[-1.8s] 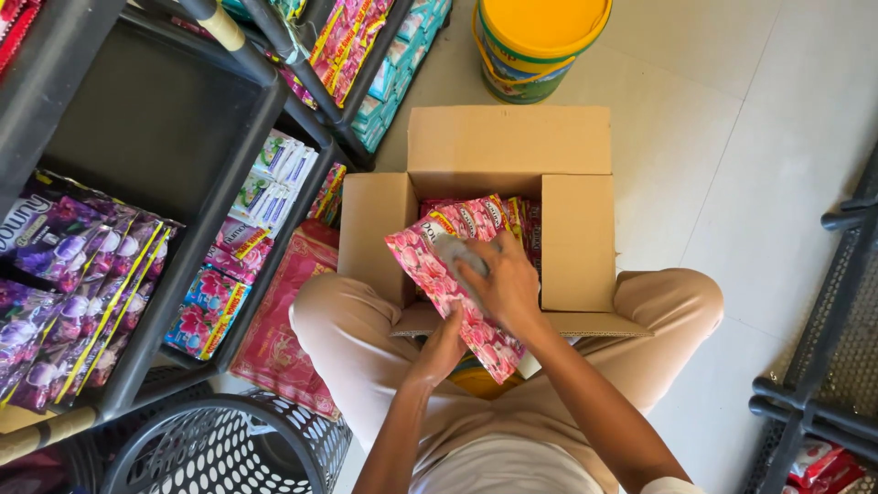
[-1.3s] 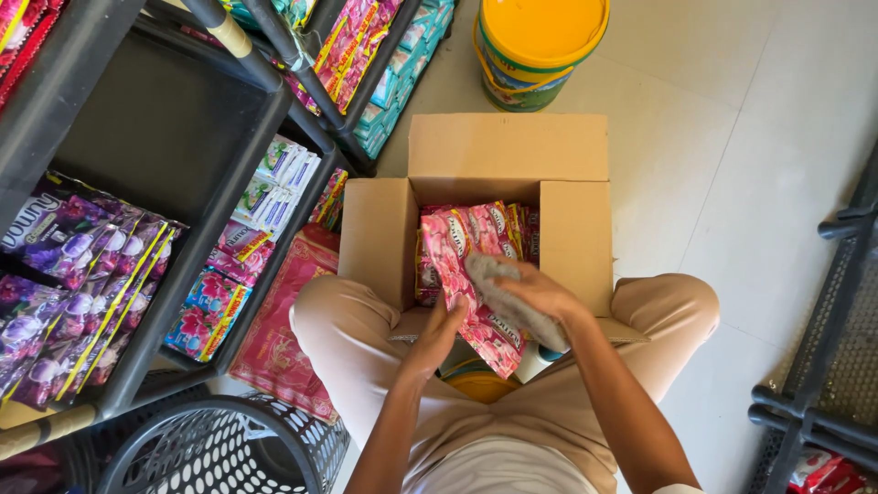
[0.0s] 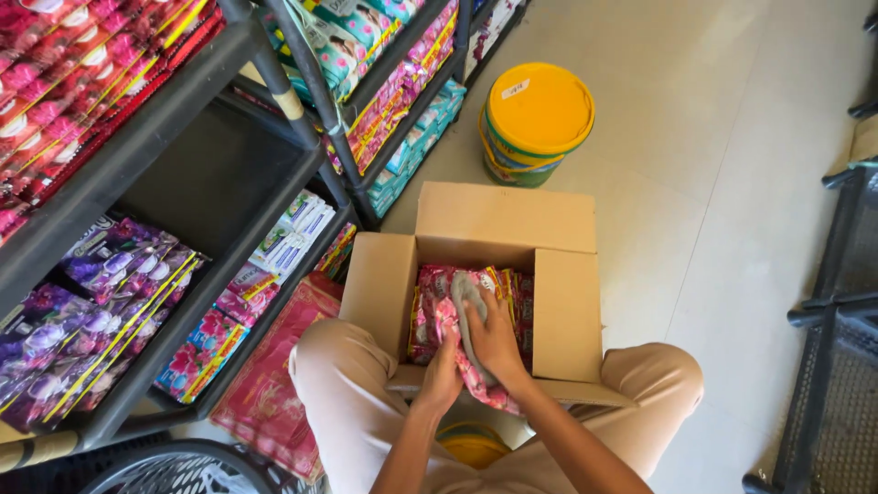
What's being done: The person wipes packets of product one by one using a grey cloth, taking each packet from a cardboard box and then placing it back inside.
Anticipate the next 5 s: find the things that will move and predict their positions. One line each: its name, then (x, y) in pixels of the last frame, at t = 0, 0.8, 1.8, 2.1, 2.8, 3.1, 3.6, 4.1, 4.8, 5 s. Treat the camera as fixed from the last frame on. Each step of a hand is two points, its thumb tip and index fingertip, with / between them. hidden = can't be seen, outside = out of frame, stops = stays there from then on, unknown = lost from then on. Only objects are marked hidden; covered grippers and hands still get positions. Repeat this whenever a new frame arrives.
pink Downy sachet strip: (460, 329) (469, 342) (503, 299) (509, 297) (464, 310) (475, 310) (470, 277) (461, 299) (446, 311) (439, 307)
grey cloth: (469, 309) (529, 357) (560, 308) (558, 311) (486, 406) (466, 402) (476, 380) (460, 378) (457, 396) (468, 409)
left hand: (443, 327)/(467, 313) (429, 306)/(466, 291) (447, 253)/(471, 242) (498, 307)/(472, 275) (419, 333)/(450, 311) (448, 309)/(456, 304) (457, 269)/(463, 272) (434, 263)/(431, 277) (434, 329)/(443, 328) (426, 330)/(445, 324)
right hand: (470, 303)/(482, 284) (504, 333)/(493, 313) (549, 280)/(540, 284) (552, 281)/(542, 278) (475, 402)/(444, 350) (451, 402)/(447, 343) (471, 373)/(493, 314) (459, 391)/(464, 364) (449, 404)/(445, 382) (462, 405)/(452, 376)

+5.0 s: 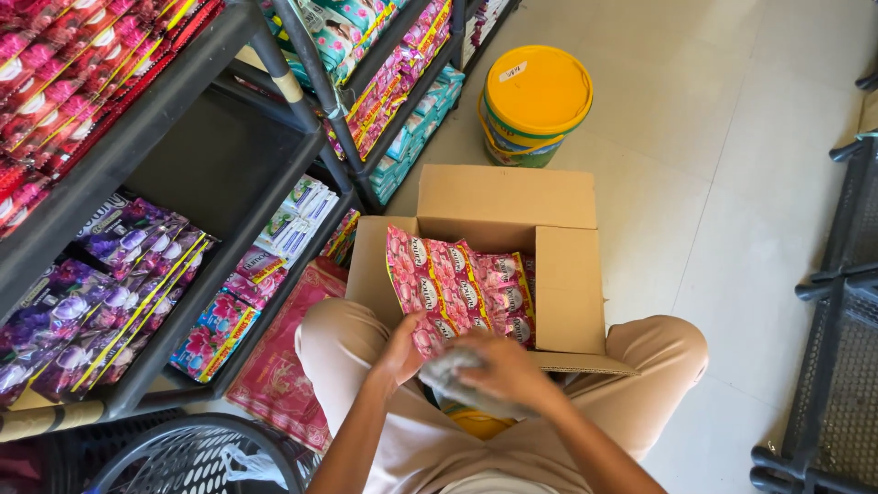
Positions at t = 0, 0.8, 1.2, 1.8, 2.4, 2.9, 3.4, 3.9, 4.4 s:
pink Downy sachet strip: (436, 288) (430, 313) (433, 333) (445, 336) (438, 333) (441, 345) (449, 355) (455, 363) (437, 350)
grey cloth: (464, 380) (458, 332) (469, 331) (446, 344) (438, 346) (444, 337) (466, 323) (474, 330) (447, 356)
left hand: (424, 310)/(443, 305) (430, 348)/(456, 338) (436, 366)/(448, 348) (427, 359)/(450, 348) (410, 354)/(446, 346) (417, 362)/(453, 350) (462, 393)/(476, 383) (464, 398)/(479, 394) (397, 345)/(419, 331)
right hand: (457, 376)/(448, 349) (461, 336)/(468, 315) (471, 336)/(476, 318) (449, 353)/(453, 332) (442, 352)/(447, 333) (446, 347)/(451, 327) (465, 332)/(470, 313) (473, 333)/(478, 317) (448, 362)/(452, 342)

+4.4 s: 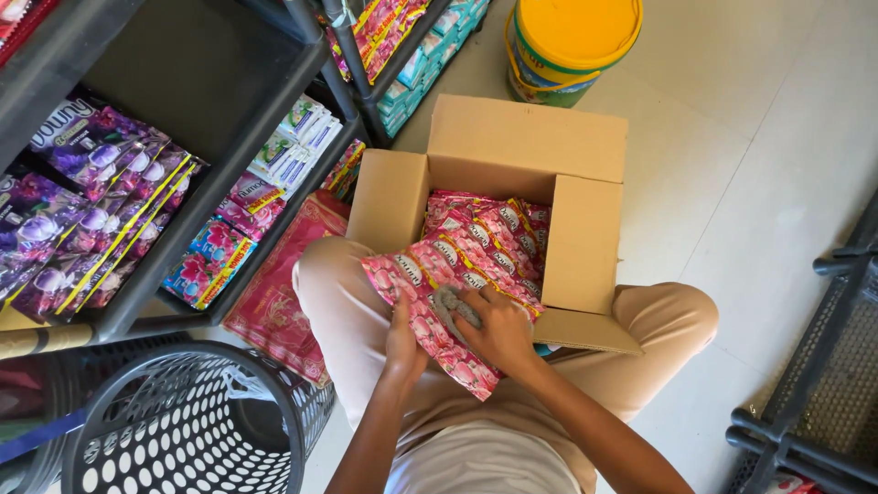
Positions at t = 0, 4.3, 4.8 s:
grey cloth: (454, 310) (446, 276) (447, 272)
right hand: (455, 317)/(460, 296) (444, 275)/(452, 261) (447, 274)/(456, 260)

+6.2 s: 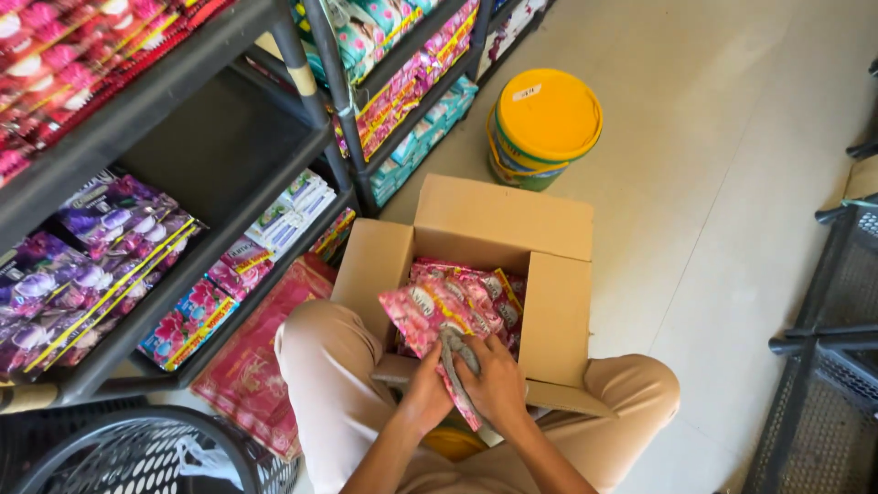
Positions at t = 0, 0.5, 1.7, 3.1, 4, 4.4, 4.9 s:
pink Downy sachet strip: (439, 327) (441, 347) (435, 348) (464, 359) (471, 358) (470, 364) (467, 367)
grey cloth: (458, 357) (453, 356) (467, 347) (536, 348) (472, 351) (470, 360) (470, 347)
left hand: (436, 341)/(459, 337) (447, 381)/(458, 376) (429, 350)/(451, 349) (431, 292)/(458, 292) (438, 335)/(466, 326) (438, 340)/(466, 333) (440, 345)/(469, 335)
right hand: (457, 355)/(466, 337) (454, 358)/(457, 338) (469, 353)/(475, 334) (561, 320)/(546, 308) (470, 354)/(481, 329) (468, 363)/(477, 338) (471, 352)/(477, 326)

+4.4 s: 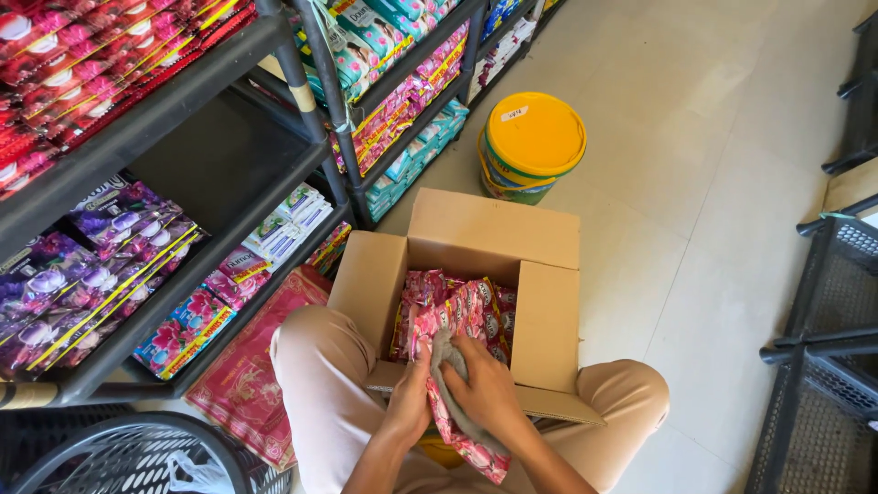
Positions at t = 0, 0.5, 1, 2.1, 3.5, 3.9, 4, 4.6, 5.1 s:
pink Downy sachet strip: (450, 368) (447, 370) (461, 387) (471, 409) (455, 341) stops
grey cloth: (449, 362) (447, 349) (528, 376) (441, 310) (444, 313) (451, 316) (441, 329) (443, 359) (459, 394)
left hand: (418, 344)/(447, 339) (420, 349)/(449, 341) (424, 357)/(447, 345) (420, 361)/(450, 351) (429, 345)/(435, 332) (434, 344)/(431, 323) (421, 340)/(434, 326) (417, 337)/(434, 325) (431, 349)/(417, 317)
right hand: (446, 364)/(455, 341) (448, 353)/(454, 329) (527, 394)/(499, 351) (443, 336)/(429, 298) (447, 325)/(454, 300) (451, 325)/(458, 302) (442, 340)/(450, 313) (443, 367)/(448, 337) (442, 373)/(444, 346)

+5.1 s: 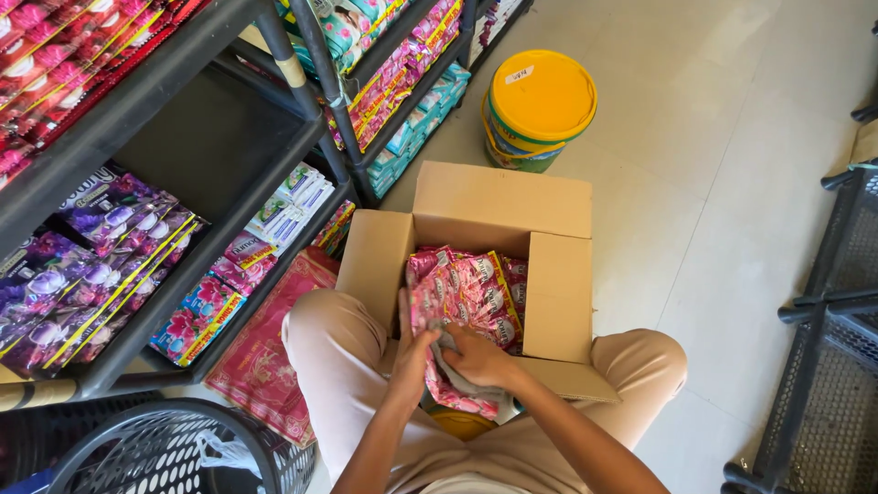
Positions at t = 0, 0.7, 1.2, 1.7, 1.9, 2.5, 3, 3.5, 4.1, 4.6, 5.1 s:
pink Downy sachet strip: (460, 318) (448, 316) (481, 321) (439, 331) (440, 330) (439, 319) (443, 326) (445, 327) stops
grey cloth: (464, 370) (508, 339) (599, 297) (443, 304) (450, 323) (445, 347) (443, 345) (446, 344) (452, 332) (451, 337) (444, 343)
left hand: (433, 328)/(417, 296) (424, 316)/(434, 310) (464, 298)/(494, 290) (419, 331)/(445, 318) (417, 334)/(446, 315) (419, 336)/(449, 320) (417, 341)/(450, 324) (422, 340)/(450, 324) stops
right hand: (445, 351)/(447, 323) (508, 320)/(503, 298) (620, 276)/(604, 267) (447, 318)/(452, 294) (451, 329)/(454, 303) (453, 355)/(450, 326) (449, 351)/(448, 323) (451, 347)/(451, 319) (452, 337)/(450, 313) (455, 345)/(453, 319) (453, 351)/(448, 322)

